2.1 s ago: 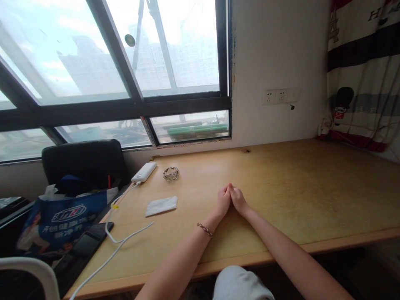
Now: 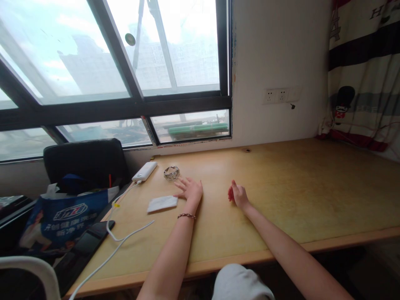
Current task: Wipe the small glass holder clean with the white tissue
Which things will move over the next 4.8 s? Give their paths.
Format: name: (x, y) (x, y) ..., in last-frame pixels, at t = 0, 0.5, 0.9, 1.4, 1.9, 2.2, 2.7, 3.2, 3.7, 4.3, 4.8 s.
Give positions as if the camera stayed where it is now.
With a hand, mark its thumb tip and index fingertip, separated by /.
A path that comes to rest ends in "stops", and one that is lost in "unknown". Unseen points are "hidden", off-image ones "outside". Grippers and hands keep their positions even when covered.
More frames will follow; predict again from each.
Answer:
white tissue: (162, 203) (233, 186) (233, 179) (229, 182) (231, 176) (227, 177) (230, 179) (234, 177) (231, 186) (239, 175) (232, 172)
small glass holder: (172, 172) (172, 172) (172, 172) (172, 172) (172, 172) (172, 172) (172, 172) (172, 172) (171, 173) (189, 165) (228, 177)
left hand: (200, 181)/(188, 178) (232, 192)/(234, 184) (227, 186)/(227, 191) (231, 183)/(233, 185) (229, 183)/(231, 183) (227, 182)/(227, 180) (223, 180)/(227, 182) (211, 176)/(215, 178) (181, 176)/(173, 173) (194, 175)/(191, 170) (229, 191)/(225, 179)
right hand: (234, 182)/(228, 196) (242, 178)/(235, 190) (249, 176)/(245, 180) (232, 182)/(231, 184) (240, 178)/(239, 176) (238, 178)/(235, 178) (239, 179)/(237, 179) (241, 177)/(238, 176) (239, 181)/(239, 186) (247, 175)/(243, 173) (235, 179)/(235, 170)

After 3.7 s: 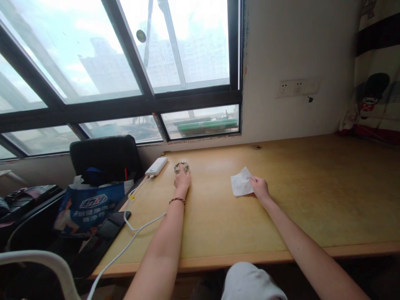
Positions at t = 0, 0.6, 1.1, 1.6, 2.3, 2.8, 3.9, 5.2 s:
white tissue: (242, 183) (251, 172) (243, 170) (241, 170) (245, 176) (243, 182) (244, 189) (243, 191)
small glass holder: (181, 168) (199, 161) (239, 174) (238, 178) (240, 180) (237, 181) (242, 181) (239, 184)
left hand: (190, 172)/(182, 169) (203, 171)/(201, 166) (240, 188)/(235, 176) (236, 181)/(234, 179) (246, 191)/(234, 183) (238, 183)/(236, 183) (243, 187)/(243, 182) (232, 178)/(240, 186)
right hand: (250, 179)/(249, 183) (258, 172)/(254, 171) (246, 176)/(246, 167) (248, 175)/(243, 171) (241, 181)/(239, 181) (242, 182)/(241, 186) stops

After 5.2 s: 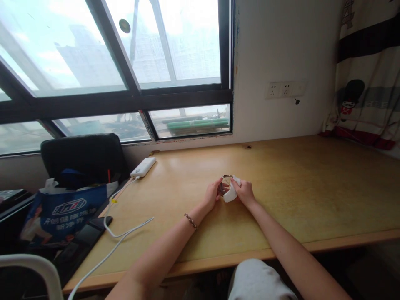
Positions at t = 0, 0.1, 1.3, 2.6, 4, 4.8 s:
white tissue: (232, 192) (231, 194) (236, 204) (235, 187) (231, 184) (218, 187)
small glass holder: (227, 185) (227, 187) hidden (231, 182) (231, 178) (235, 180)
right hand: (232, 180)/(232, 187) (230, 183)/(231, 186) (227, 193)/(230, 197) (238, 181)/(236, 178) (231, 182)/(230, 178) (239, 174)/(236, 177)

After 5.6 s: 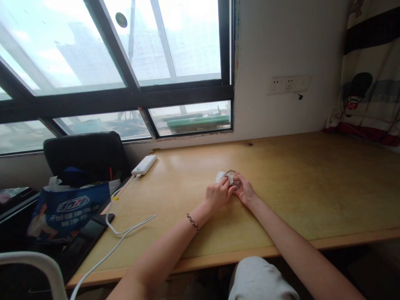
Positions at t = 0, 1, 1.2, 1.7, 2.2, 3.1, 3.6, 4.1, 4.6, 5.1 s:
white tissue: (223, 178) (221, 175) (225, 174) (224, 178) (221, 177) (214, 168) (212, 166) (213, 165) (223, 170) (212, 167)
small glass holder: (233, 180) (232, 179) (234, 177) (234, 176) (229, 177) (231, 174) (228, 177) (224, 181) (232, 180) (232, 175)
left hand: (234, 188)/(231, 185) (234, 189)/(238, 179) (233, 187)/(237, 184) (231, 188)/(232, 177) (221, 174)/(227, 173) (223, 178)/(221, 168) (219, 178)/(223, 171) (218, 178)/(223, 170) (227, 190)/(233, 179) (221, 182)/(225, 172)
right hand: (236, 174)/(232, 176) (236, 175)/(230, 174) (238, 174)/(232, 173) (240, 171)/(233, 172) (228, 184)/(230, 171) (227, 184)/(236, 166) unknown

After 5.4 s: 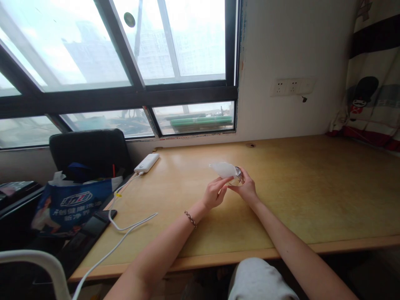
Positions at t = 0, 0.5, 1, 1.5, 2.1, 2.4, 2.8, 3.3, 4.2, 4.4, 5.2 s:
white tissue: (224, 169) (219, 168) (216, 164) (221, 171) (227, 171) (230, 171) (215, 166) (231, 179) (235, 181) (229, 192) (230, 187)
small glass holder: (236, 177) (231, 178) (227, 182) (232, 175) (243, 173) (235, 183) (227, 182) (232, 179) (224, 173) (220, 171) (178, 169)
left hand: (227, 187)/(233, 178) (224, 182)/(230, 175) (222, 179)/(228, 171) (215, 172)/(223, 172) (232, 189)/(238, 179) (233, 190)/(239, 179) (219, 175)/(224, 170) (227, 177)/(233, 174) (220, 172)/(224, 177) (214, 169)/(219, 174) (174, 168)/(175, 172)
right hand: (229, 185)/(238, 167) (226, 189)/(234, 169) (224, 194)/(231, 171) (230, 184)/(240, 167) (236, 178)/(248, 166) (232, 186)/(234, 172) (227, 189)/(230, 172) (227, 188)/(234, 168) (226, 188)/(235, 168) (228, 185)/(227, 185) (233, 180)/(235, 187)

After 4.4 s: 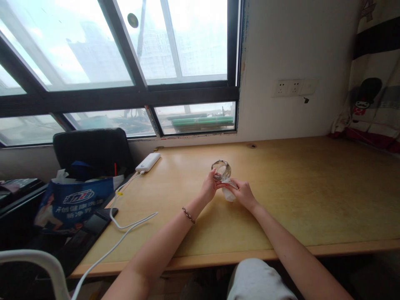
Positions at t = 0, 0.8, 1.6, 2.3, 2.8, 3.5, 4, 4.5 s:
white tissue: (229, 192) (230, 187) (227, 192) (252, 171) (267, 166) (233, 175) (230, 180) (231, 187)
small glass holder: (221, 171) (178, 169) (204, 169) (258, 161) (276, 157) stops
left hand: (215, 169)/(219, 174) (175, 168)/(176, 172) (198, 168)/(198, 168) (210, 172)/(211, 173) (211, 173)/(212, 174) (227, 179)/(229, 179) (220, 175)/(222, 177) (221, 176)/(222, 178)
right hand: (228, 185)/(227, 185) (233, 180)/(236, 187) (230, 185)/(230, 189) (255, 165)/(255, 167) (269, 158)/(267, 160) (237, 170)/(234, 174) (235, 175)/(239, 168) (236, 176)/(234, 172)

